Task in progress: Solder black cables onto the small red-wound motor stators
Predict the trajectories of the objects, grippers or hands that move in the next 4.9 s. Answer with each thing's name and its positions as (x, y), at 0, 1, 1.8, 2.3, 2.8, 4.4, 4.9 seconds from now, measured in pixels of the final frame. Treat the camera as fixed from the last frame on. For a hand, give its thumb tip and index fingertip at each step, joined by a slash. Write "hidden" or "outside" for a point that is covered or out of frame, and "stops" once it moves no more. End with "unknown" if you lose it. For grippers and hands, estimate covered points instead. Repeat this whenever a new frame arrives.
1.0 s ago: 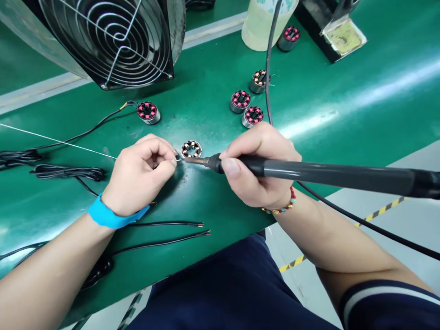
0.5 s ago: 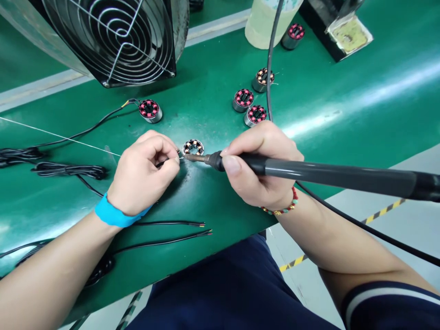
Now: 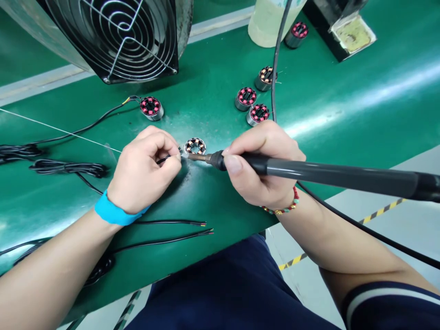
soldering iron: (302, 171) (207, 164) (205, 161) (199, 162) (215, 148) hidden (228, 133)
copper-wound stator: (195, 148) (184, 150) (209, 156) hidden hidden hidden hidden
bundled black cable: (19, 152) (19, 152) (19, 152) (19, 152) (19, 152) (41, 54) (2, 47)
thin silver solder wire: (63, 131) (27, 121) outside (8, 142) outside hidden hidden
left hand: (176, 156)/(176, 162) (173, 156)/(177, 161) (179, 157)/(171, 161) (184, 156)/(178, 164) (149, 126)/(153, 130) outside (51, 82)/(44, 80)
right hand: (223, 157)/(211, 156) (189, 154)/(175, 143) (199, 164)/(177, 134) (188, 155)/(171, 141) (204, 144)/(189, 116) unknown

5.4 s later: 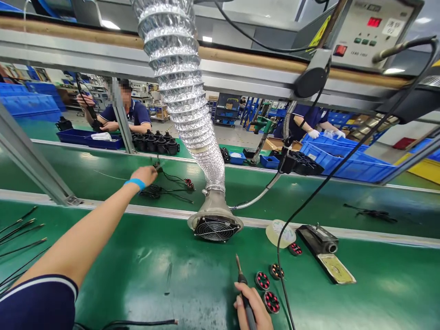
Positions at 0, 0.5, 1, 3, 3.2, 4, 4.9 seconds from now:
soldering iron: (247, 304) (248, 304) outside outside outside outside (287, 323)
bundled black cable: (161, 203) (148, 199) stops
bundled black cable: (155, 197) (139, 183) (139, 183) (139, 183) (139, 183) (139, 183) hidden
bundled black cable: (153, 192) (149, 191) hidden outside outside outside (109, 302)
bundled black cable: hidden hidden (126, 282) (126, 282) (126, 282) (126, 282) (117, 278)
thin silver solder wire: hidden hidden hidden (56, 268) (71, 270) (127, 275) (157, 227)
right hand: (236, 296)/(232, 285) (240, 293)/(234, 283) (243, 304)/(233, 292) (263, 305)/(260, 291) (264, 305)/(261, 290) (270, 308)/(265, 290) (277, 304)/(267, 282)

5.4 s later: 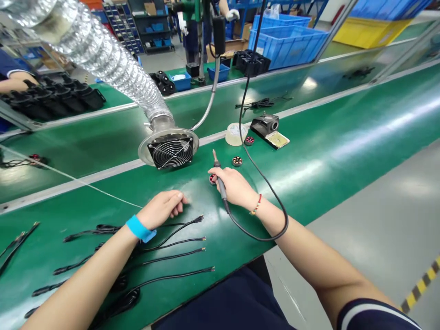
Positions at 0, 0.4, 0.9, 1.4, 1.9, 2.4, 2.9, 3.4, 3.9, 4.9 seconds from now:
soldering iron: (221, 183) (207, 197) (201, 204) (203, 205) (204, 206) (205, 205) (207, 201) (212, 197) stops
red-wound stator: (214, 179) (191, 201) (193, 201) (195, 201) (194, 202) (195, 202) (199, 196) (201, 195) hidden hidden
bundled black cable: (109, 229) (113, 230) (112, 228) (115, 228) (114, 227) (114, 228) (113, 228) (116, 230) (113, 226) (120, 228)
thin silver solder wire: (76, 180) (112, 184) (112, 184) (112, 184) (112, 184) (112, 184) (112, 184) (117, 178) (115, 181) (120, 181)
left hand: (187, 193)/(187, 204) (188, 193)/(183, 205) (189, 197)/(184, 201) (192, 200)/(187, 208) (188, 195)/(183, 202) (190, 197)/(184, 204) (191, 204)/(186, 210) (187, 225)/(187, 230) (188, 205)/(183, 208) (192, 199)/(187, 214)
right hand: (219, 182)/(207, 174) (203, 201)/(188, 188) (193, 207)/(185, 192) (192, 207)/(188, 188) (192, 208)/(187, 190) (194, 208)/(189, 189) (197, 203)/(192, 184) (202, 193)/(197, 180) (198, 198)/(198, 179) (197, 201)/(198, 185)

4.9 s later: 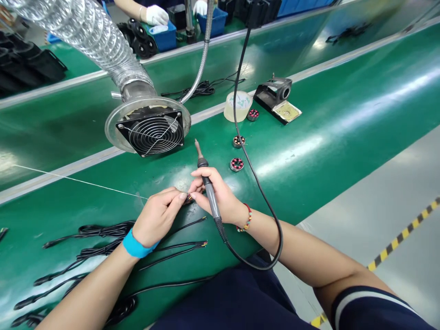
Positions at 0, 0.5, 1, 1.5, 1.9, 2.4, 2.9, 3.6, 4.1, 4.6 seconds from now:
soldering iron: (209, 189) (206, 192) (206, 193) (235, 190) (240, 192) (239, 193) (216, 197) (205, 194) (202, 199) (208, 196)
bundled black cable: (103, 230) (96, 230) (93, 230) (97, 226) (101, 223) (102, 223) (101, 224) (103, 228) (98, 231) (98, 231)
thin silver solder wire: (79, 181) (97, 193) stops
left hand: (186, 193)/(182, 210) (187, 197)/(183, 203) (179, 191)/(178, 195) (181, 193)/(179, 198) (180, 193)/(178, 197) (179, 192)/(178, 198) (178, 193)/(178, 198) (182, 192)/(181, 191) (180, 192)/(178, 193) (184, 196)/(185, 198)
right hand: (192, 195)/(192, 176) (192, 194)/(188, 177) (198, 189)/(186, 172) (204, 184)/(205, 183) (205, 187)/(206, 191) (203, 189)/(204, 193) (191, 186)/(182, 175) (194, 187)/(180, 175) (189, 193)/(178, 182) (191, 191)/(181, 177)

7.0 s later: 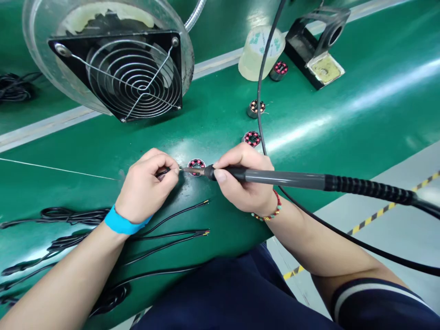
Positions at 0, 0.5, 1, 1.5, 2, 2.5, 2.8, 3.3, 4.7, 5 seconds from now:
soldering iron: (274, 178) (235, 179) (205, 178) (248, 177) (269, 212) (269, 209) (269, 214) (262, 208) (204, 176) (207, 177)
bundled black cable: (72, 216) (69, 217) (65, 219) (63, 222) (65, 222) (70, 219) (73, 218) (73, 219) (61, 224) (60, 224)
right hand: (214, 169)/(216, 174) (198, 164)/(188, 142) (189, 168)/(174, 154) (209, 159)/(198, 138) (218, 196)/(222, 189) (221, 193)/(224, 186) (219, 196)/(223, 188) (219, 191)/(218, 180) (193, 169)/(178, 150) (190, 169)/(177, 151)

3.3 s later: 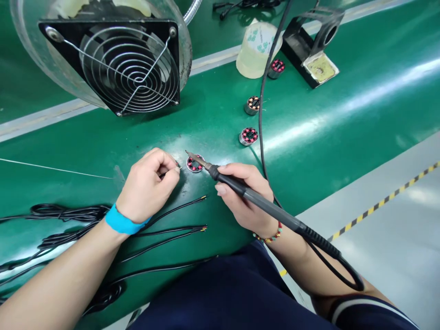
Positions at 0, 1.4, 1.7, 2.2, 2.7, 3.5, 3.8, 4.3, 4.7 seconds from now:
soldering iron: (260, 201) (202, 171) (205, 172) (210, 173) (212, 168) (209, 173) (258, 204) (259, 217) (259, 217)
bundled black cable: (66, 213) (53, 218) (51, 218) (52, 219) (52, 219) (54, 216) (58, 215) (66, 212) (67, 212)
thin silver solder wire: (58, 169) (58, 169) (58, 169) (45, 143) (45, 140) (50, 149) (54, 154) (69, 158) (72, 160)
left hand: (174, 169)/(174, 174) (176, 164)/(173, 168) (174, 163)/(172, 166) (175, 167)/(181, 171) (174, 168)/(184, 171) (171, 171)/(176, 175) stops
right hand: (217, 185)/(217, 173) (191, 164)/(176, 145) (188, 164)/(174, 145) (187, 166)/(177, 142) (189, 165)/(178, 141) (190, 163)/(173, 144) (215, 184)/(211, 170) (211, 197)/(212, 192) (214, 196)/(213, 191)

